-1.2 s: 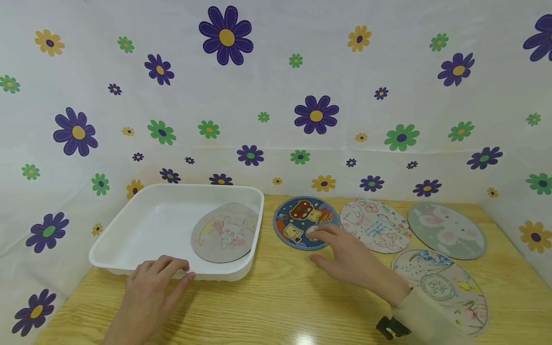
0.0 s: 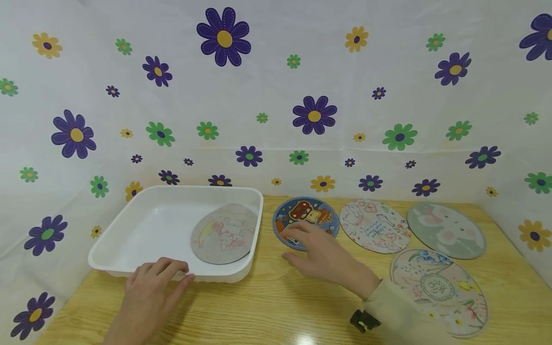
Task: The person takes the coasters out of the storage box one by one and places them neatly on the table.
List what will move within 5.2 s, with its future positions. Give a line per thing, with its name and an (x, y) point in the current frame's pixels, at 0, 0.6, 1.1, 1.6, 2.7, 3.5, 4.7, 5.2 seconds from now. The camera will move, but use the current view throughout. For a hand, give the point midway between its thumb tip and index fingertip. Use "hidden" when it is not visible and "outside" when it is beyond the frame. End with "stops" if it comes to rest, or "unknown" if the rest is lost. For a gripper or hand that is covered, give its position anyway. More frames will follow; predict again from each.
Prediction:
right hand: (273, 241) (263, 241) (250, 241) (236, 244) (212, 242) (214, 250) (222, 251) (214, 233)

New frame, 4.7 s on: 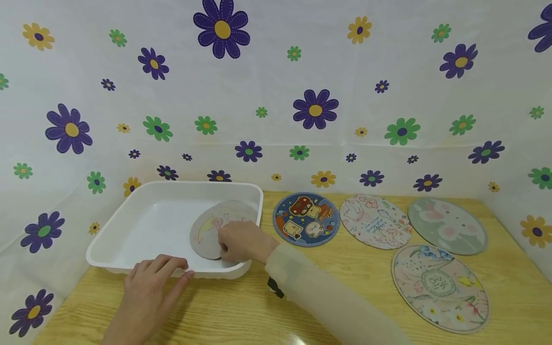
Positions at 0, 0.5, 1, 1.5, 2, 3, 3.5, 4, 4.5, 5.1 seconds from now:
pale round coaster with rabbit and moon: (223, 230) (222, 226) (221, 224) (220, 226) (224, 225) (227, 221) (229, 219) (231, 220) (238, 222) (244, 225)
right hand: (222, 248) (213, 229) (211, 229) (214, 224) (226, 207) (239, 200) (245, 204) (251, 207) (259, 211) (267, 214)

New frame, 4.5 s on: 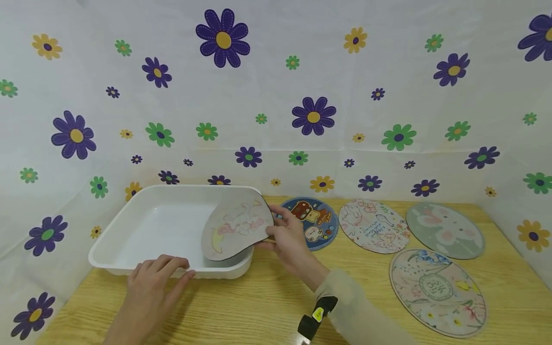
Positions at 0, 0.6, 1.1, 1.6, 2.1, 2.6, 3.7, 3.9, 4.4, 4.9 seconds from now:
pale round coaster with rabbit and moon: (238, 225) (244, 228) (248, 229) (256, 230) (262, 232) (268, 235) (273, 236) (276, 235) (286, 236) (294, 236)
right hand: (259, 215) (266, 218) (271, 219) (279, 221) (285, 223) (292, 227) (295, 227) (297, 228) (308, 228) (317, 228)

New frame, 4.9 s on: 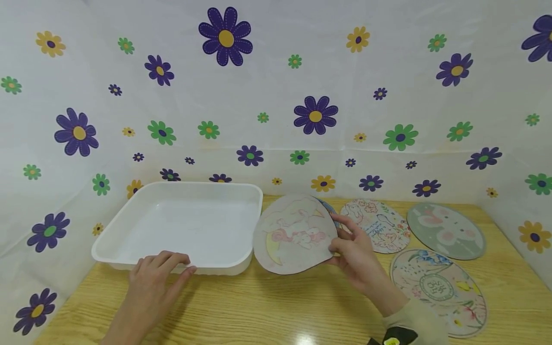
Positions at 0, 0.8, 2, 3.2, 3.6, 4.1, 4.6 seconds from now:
pale round coaster with rabbit and moon: (295, 235) (315, 244) (335, 264) (348, 285) stops
right hand: (318, 227) (337, 234) (355, 247) (366, 267) (368, 262) stops

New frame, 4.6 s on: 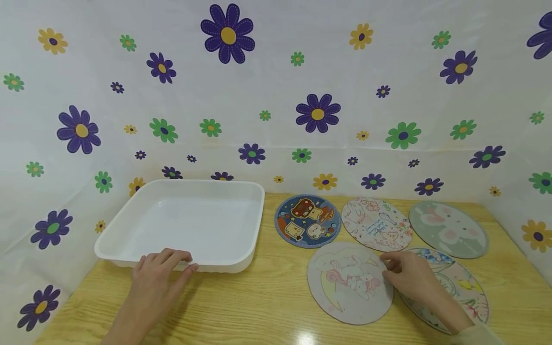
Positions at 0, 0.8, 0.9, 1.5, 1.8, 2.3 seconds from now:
right hand: (367, 259) (379, 268) (381, 271) (390, 278) (398, 275) unknown

